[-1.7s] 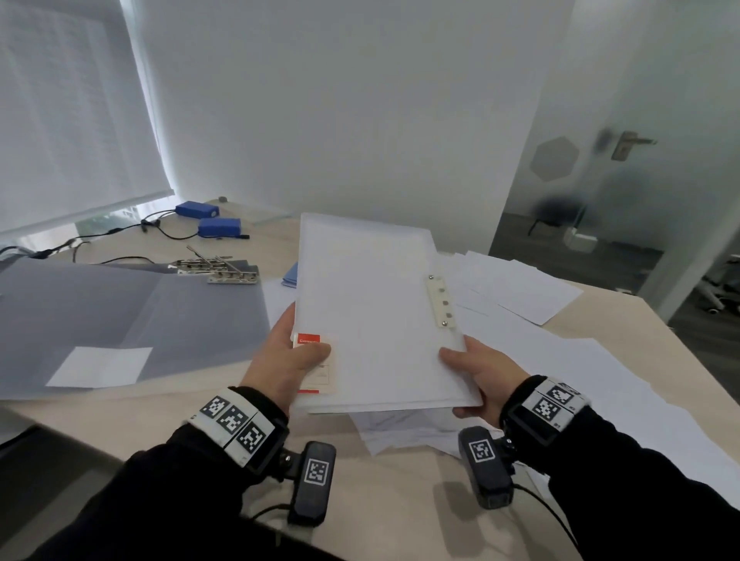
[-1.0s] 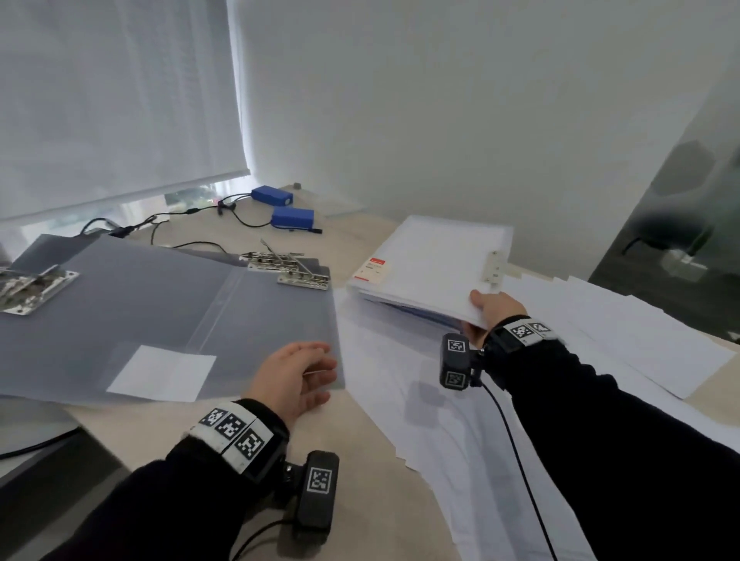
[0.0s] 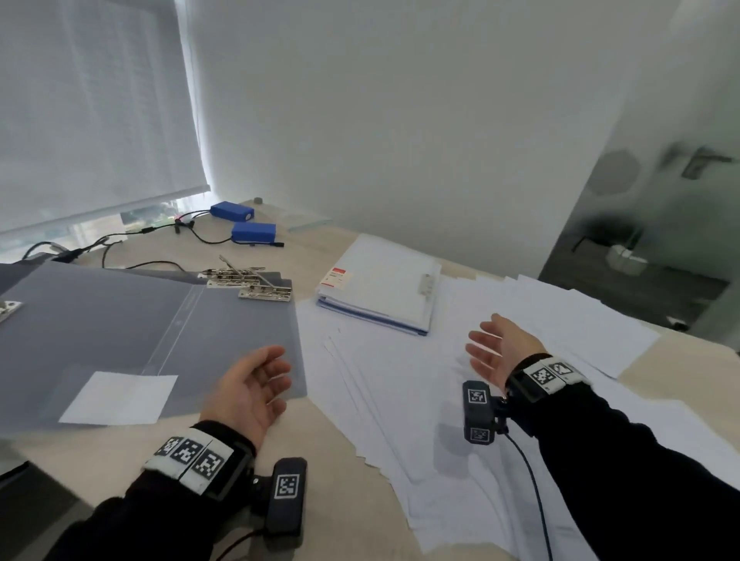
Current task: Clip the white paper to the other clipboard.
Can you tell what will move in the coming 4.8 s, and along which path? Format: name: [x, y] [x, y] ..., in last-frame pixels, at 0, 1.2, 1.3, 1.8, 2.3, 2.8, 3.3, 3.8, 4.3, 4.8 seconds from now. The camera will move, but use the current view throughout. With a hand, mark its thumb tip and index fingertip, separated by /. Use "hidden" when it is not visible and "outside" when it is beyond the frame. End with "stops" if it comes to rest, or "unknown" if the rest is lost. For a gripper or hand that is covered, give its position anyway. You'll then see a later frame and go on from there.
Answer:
stack of white paper: [682, 440] [727, 544] [725, 542] [687, 530] [694, 538] [653, 523] [626, 532] [610, 517] [617, 530] outside
left hand: [267, 350]/[284, 351] [644, 508]/[629, 482] [658, 536]/[633, 526] [608, 522]/[582, 473] outside/[640, 539] [571, 501]/[515, 437] [565, 505]/[536, 455] outside/[538, 475] [558, 489]/[491, 419] [606, 530]/[555, 441]
right hand: [491, 317]/[477, 328] outside outside outside outside outside outside outside outside [725, 519]/[723, 527]

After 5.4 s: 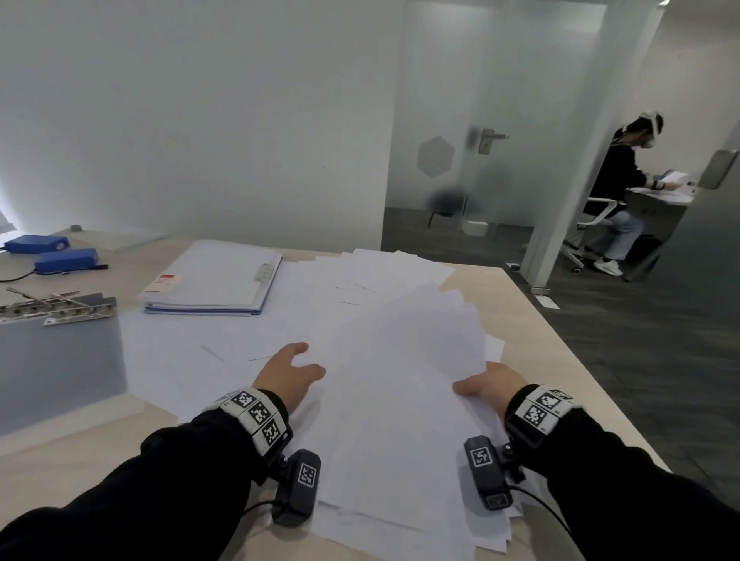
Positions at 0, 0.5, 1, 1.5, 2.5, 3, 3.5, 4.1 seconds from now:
stack of white paper: [395, 405] [395, 424] [412, 348] [420, 332] [472, 378] [481, 402] stops
left hand: [321, 368]/[309, 346] [342, 373]/[327, 354] [365, 336]/[360, 333] [377, 329]/[368, 310] [327, 374]/[326, 362] [348, 376]/[336, 362] [354, 379]/[329, 365] [367, 403]/[334, 362]
right hand: [451, 392]/[454, 383] [429, 403]/[434, 395] [473, 344]/[470, 333] [473, 333]/[475, 315] [510, 398]/[506, 385] [519, 418]/[518, 410] stops

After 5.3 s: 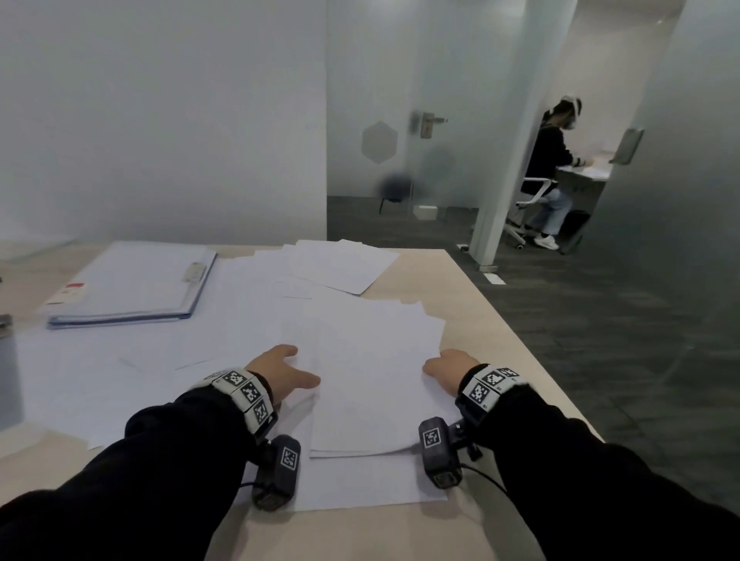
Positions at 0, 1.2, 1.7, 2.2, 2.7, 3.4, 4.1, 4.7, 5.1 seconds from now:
stack of white paper: [372, 376] [369, 374] [367, 374] [376, 379] [410, 397] [451, 291] [375, 294] [376, 311] [382, 311]
left hand: [316, 380]/[295, 348] [310, 370]/[296, 355] [305, 371]/[279, 343] [308, 381]/[316, 368] [343, 389]/[335, 362] [342, 291]/[342, 303] [316, 297]/[313, 273] [329, 299]/[322, 278] [332, 277]/[318, 242]
right hand: [432, 367]/[440, 368] [416, 333]/[425, 338] [428, 349]/[432, 358] [428, 375]/[433, 373] [457, 398]/[461, 396] [495, 318]/[491, 303] [427, 291]/[433, 273] [415, 317]/[431, 294] [430, 286]/[454, 256]

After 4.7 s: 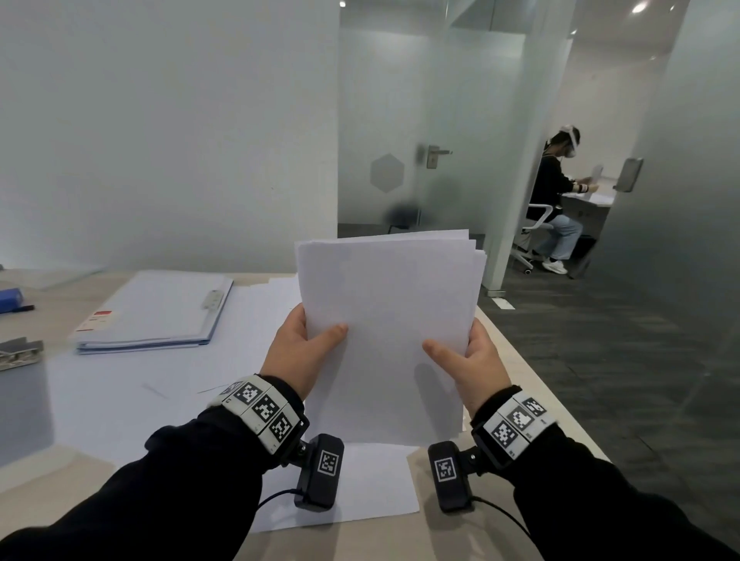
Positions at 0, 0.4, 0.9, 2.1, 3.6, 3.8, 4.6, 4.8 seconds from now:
stack of white paper: [387, 338] [394, 337] [395, 349] [398, 352] [148, 358] [154, 359] [246, 295] [280, 283]
translucent clipboard folder: [24, 411] [24, 411] [24, 411] [24, 411] outside outside outside outside
left hand: [344, 326]/[337, 306] [347, 306]/[334, 273] [342, 319]/[341, 303] [352, 382]/[350, 381] outside outside outside outside
right hand: [425, 343]/[439, 321] [438, 314]/[461, 285] [442, 328]/[449, 311] [420, 397]/[423, 388] [150, 388]/[186, 391] [155, 387]/[192, 388] [249, 340]/[273, 327] [277, 322]/[300, 337]

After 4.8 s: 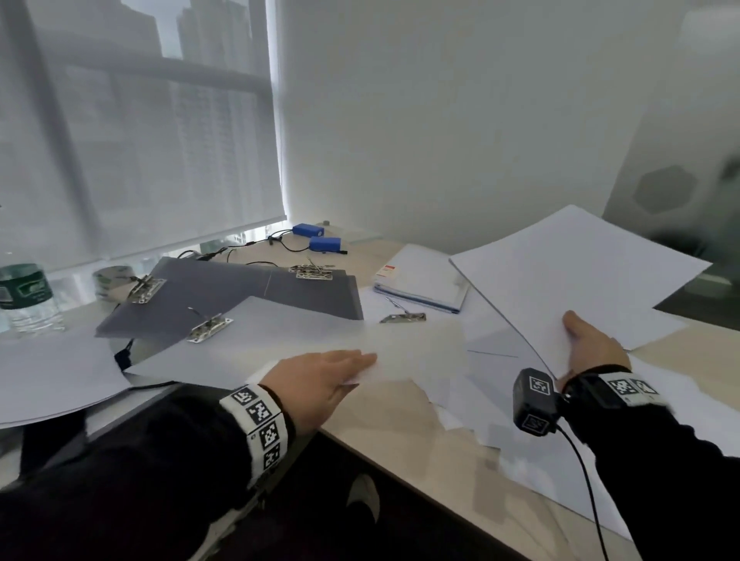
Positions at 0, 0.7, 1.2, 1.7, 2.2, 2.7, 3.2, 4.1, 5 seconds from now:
stack of white paper: [572, 278] [550, 409] [495, 405] [479, 430] [477, 418] [480, 423] [478, 426] [478, 435] [472, 421]
translucent clipboard folder: [318, 345] [377, 367] [341, 327] stops
left hand: [360, 376]/[378, 345] [426, 398]/[438, 405] [425, 363]/[425, 367] [415, 380]/[418, 369] [422, 356]/[419, 357] [476, 324]/[474, 322] [478, 317]/[492, 312] [413, 359]/[410, 361] [408, 352]/[414, 349]
right hand: [564, 311]/[570, 334] [579, 435]/[579, 441] [522, 425]/[525, 430] [538, 412]/[538, 427] [529, 395]/[530, 396] [528, 396]/[534, 399] [528, 398]/[547, 402] [527, 402]/[534, 395] [532, 377]/[527, 381]

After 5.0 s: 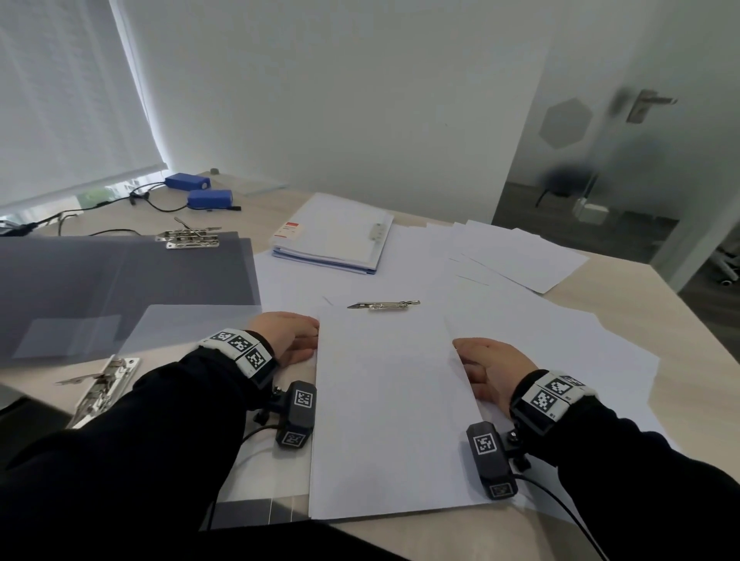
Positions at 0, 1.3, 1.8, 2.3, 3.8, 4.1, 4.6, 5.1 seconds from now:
stack of white paper: [393, 405] [392, 403] [388, 404] [386, 403] [392, 401] [391, 398] [372, 398] [372, 398]
left hand: [314, 335]/[321, 330] [329, 391]/[324, 375] [343, 396]/[332, 367] [345, 397]/[331, 357] [363, 372]/[358, 329] [358, 377]/[354, 336] [356, 378]/[360, 328] [355, 374]/[358, 329]
right hand: [455, 346]/[449, 348] [442, 370]/[441, 353] [442, 367]/[441, 343] [439, 475]/[419, 381] [407, 381]/[418, 384] [420, 292]/[417, 298] [384, 267]/[380, 266] [375, 308]/[350, 291]

